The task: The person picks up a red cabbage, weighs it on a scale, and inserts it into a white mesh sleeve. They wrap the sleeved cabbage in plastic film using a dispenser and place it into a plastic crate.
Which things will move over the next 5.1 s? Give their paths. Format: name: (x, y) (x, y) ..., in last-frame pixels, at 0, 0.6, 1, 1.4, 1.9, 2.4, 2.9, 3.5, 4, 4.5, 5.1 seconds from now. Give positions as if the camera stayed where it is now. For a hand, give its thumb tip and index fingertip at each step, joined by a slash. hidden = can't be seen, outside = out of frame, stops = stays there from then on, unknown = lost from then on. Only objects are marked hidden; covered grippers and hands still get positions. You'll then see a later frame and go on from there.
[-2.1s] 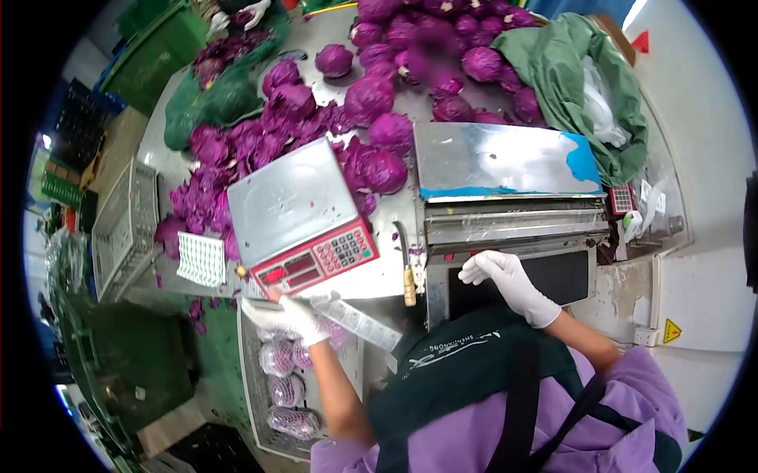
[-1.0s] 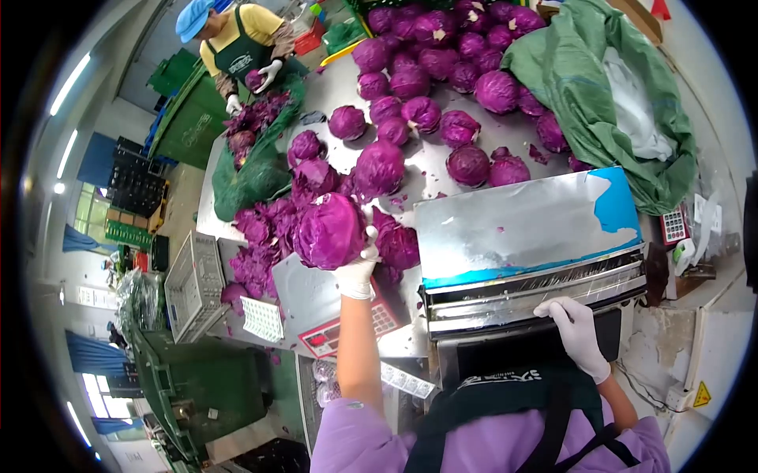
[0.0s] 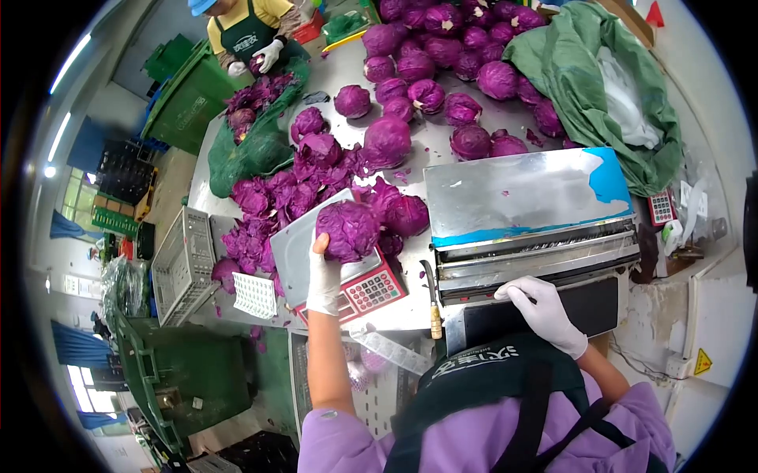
leafy red cabbage: (347, 229) (390, 174) (383, 178) stops
small dark red cabbage: (470, 142) (470, 142) (470, 142) (442, 124) (334, 215) (321, 226) (323, 220) (330, 219) stops
white foam mesh sleeve: hidden hidden hidden hidden hidden hidden (627, 109) (520, 246) (467, 328) (492, 314) (426, 263)
left hand: (320, 237)/(334, 217) (406, 177)/(373, 154) (469, 134)/(452, 121) (426, 109)/(453, 127) (329, 208)/(313, 212) (301, 218)/(301, 221) (308, 208)/(304, 218) (467, 178)/(447, 158) (418, 265)/(455, 251) (407, 286)/(416, 246) (361, 279)/(378, 283)
right hand: (511, 290)/(504, 292) (525, 267)/(519, 266) (528, 243)/(521, 242) (544, 234)/(538, 232) (592, 196)/(590, 196) (631, 120)/(639, 110) (625, 126)/(636, 127) (513, 235)/(491, 214) (448, 302)/(439, 252) (421, 276)/(422, 263) (421, 257)/(409, 265)

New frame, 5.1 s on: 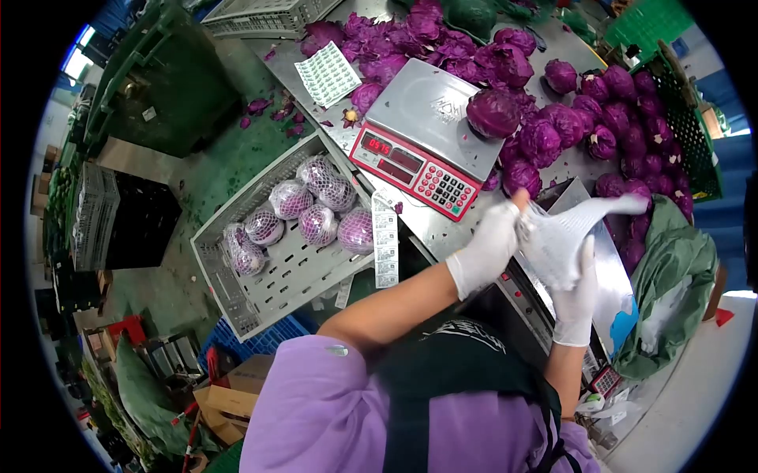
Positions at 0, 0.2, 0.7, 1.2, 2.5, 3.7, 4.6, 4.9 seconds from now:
small dark red cabbage: (493, 112) (493, 112) (497, 111) (549, 212) (601, 282) (573, 341) (529, 348) (478, 324)
white foam mesh sleeve: (561, 236) (549, 223) (487, 115) (554, 217) (599, 280) (573, 339) (527, 348) (477, 324)
clear plastic film sheet: hidden hidden hidden hidden (574, 319) (588, 345) (543, 359) (498, 337)
left hand: (517, 186)/(531, 205) (527, 181)/(524, 198) (471, 95)/(479, 101) (534, 196)/(557, 208) (545, 267)/(563, 273) (596, 339)/(581, 324) (523, 306)/(521, 311) (437, 252)/(438, 258)
right hand: (587, 234)/(566, 225) (558, 213)/(554, 211) (523, 112)/(517, 102) (632, 208)/(613, 206) (591, 358)/(594, 346) (601, 360)/(578, 351) (572, 379)/(568, 379) (553, 360)/(551, 360)

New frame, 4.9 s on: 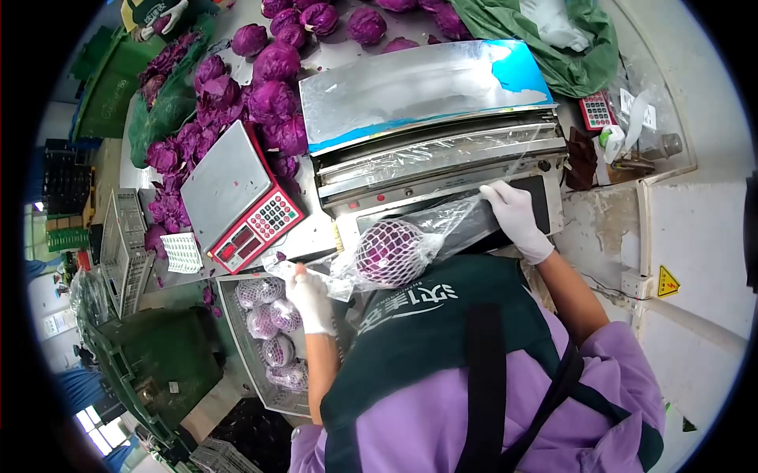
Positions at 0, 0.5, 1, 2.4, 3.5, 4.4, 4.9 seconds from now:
small dark red cabbage: (390, 252) (367, 270) (359, 317) (278, 395) (270, 389) hidden hidden
white foam mesh sleeve: (390, 253) (368, 272) (356, 319) (279, 395) (271, 389) hidden hidden
clear plastic film sheet: (405, 245) (354, 274) (328, 328) (269, 400) (262, 389) hidden hidden
left hand: (299, 261)/(302, 264) (326, 218)/(330, 221) (358, 257)/(388, 236) (279, 403)/(291, 393) (257, 378)/(271, 386) (380, 5)/outside (402, 2)/outside
right hand: (484, 189)/(485, 190) (363, 236)/(363, 229) (303, 320)/(307, 294) (290, 268)/(297, 276) (317, 254)/(321, 257) (534, 22)/(532, 20) (548, 48)/(549, 47)

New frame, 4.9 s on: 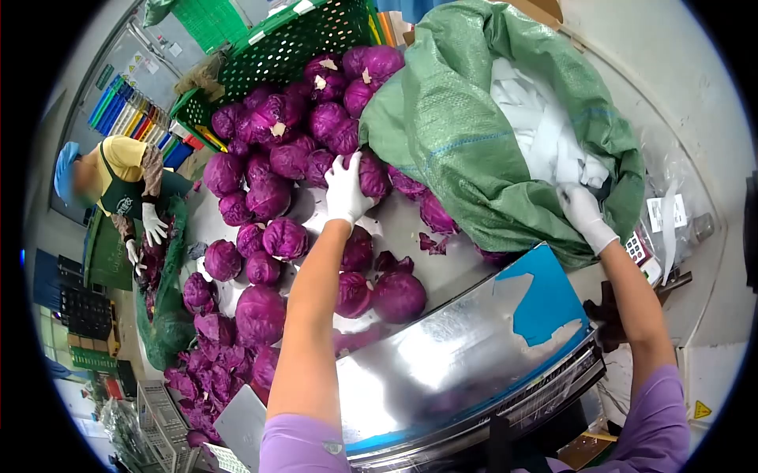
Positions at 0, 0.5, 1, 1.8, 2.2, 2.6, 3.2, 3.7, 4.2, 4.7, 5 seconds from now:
large red cabbage: (368, 176) (300, 202) (302, 362) (249, 449) (245, 457) (249, 462) (262, 356) (300, 340) stops
red cabbage with pale stem: (284, 239) (284, 239) (284, 239) (284, 239) (284, 239) (284, 239) (284, 239) (284, 239) (270, 230) (250, 395) (253, 454)
white foam mesh sleeve: (567, 166) (606, 158) (327, 389) (300, 471) (294, 466) (287, 469) (321, 435) (337, 387) (395, 349) (293, 450) outside
left hand: (373, 199)/(358, 152) (257, 221)/(307, 196) (240, 405)/(294, 362) outside/(230, 457) (237, 471)/outside outside/(228, 470) (278, 381)/(230, 358) (266, 290)/(248, 264) (263, 245)/(249, 222) (198, 424)/(230, 397) outside/(200, 464)
right hand: (563, 197)/(563, 194) (616, 162)/(611, 147) (382, 439)/(376, 362) outside outside outside (347, 466)/(345, 440) (366, 430)/(365, 409) (414, 404)/(415, 377) (252, 447)/(264, 395) (248, 462)/(252, 467)

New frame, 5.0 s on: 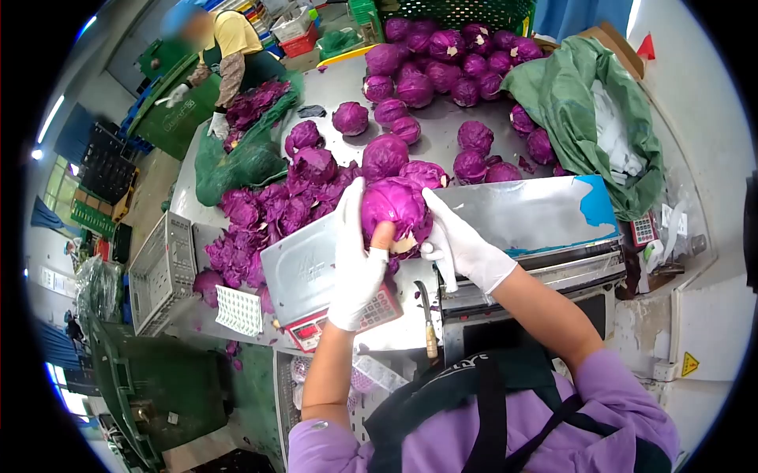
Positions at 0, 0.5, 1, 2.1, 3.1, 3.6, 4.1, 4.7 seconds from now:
red cabbage with pale stem: (394, 215) (380, 240) (372, 257) (297, 269) stops
white foam mesh sleeve: (442, 251) (426, 282) (424, 292) (382, 257) (425, 361) (420, 358) (431, 351) (402, 339)
left hand: (395, 225)/(360, 185) (370, 288)/(378, 264) (331, 287)/(363, 252) (426, 351)/(426, 331) (355, 304)/(366, 272) (358, 300)/(375, 266) (384, 291)/(398, 271) (348, 286)/(377, 291)
right hand: (425, 192)/(402, 216) (417, 210)/(386, 240) (384, 254)/(380, 229) (406, 274)/(406, 226) (386, 316)/(385, 299) (389, 291)/(388, 283) (396, 286)/(404, 282) (401, 286)/(402, 306)

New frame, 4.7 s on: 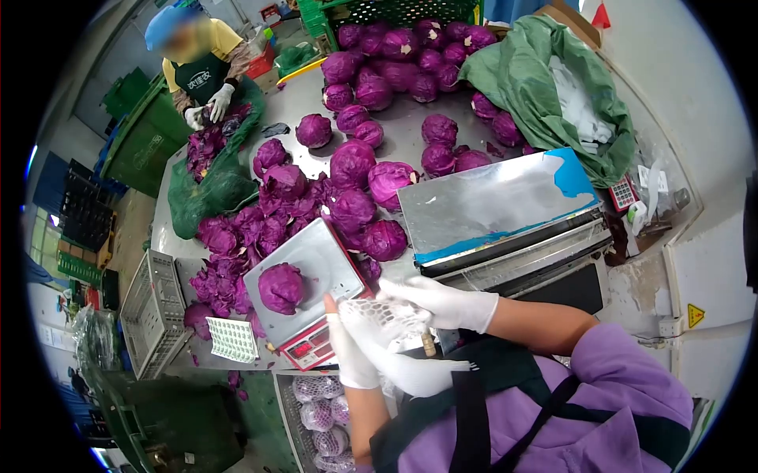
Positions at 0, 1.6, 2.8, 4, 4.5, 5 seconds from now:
round red cabbage: (314, 130) (294, 105) (482, 366) (498, 267) (521, 199) (523, 196)
white foam mesh sleeve: (393, 341) (297, 138) (479, 314) (504, 267) (517, 201) (520, 197)
left hand: (330, 295)/(360, 297) (280, 118)/(291, 108) (458, 333)/(461, 306) (479, 272)/(498, 254) (492, 175)/(495, 191) (454, 280)/(473, 255)
right hand: (382, 287)/(387, 307) (305, 110)/(295, 104) (524, 300)/(501, 309) (551, 230)/(534, 223) (543, 168)/(526, 169) (596, 229)/(582, 217)

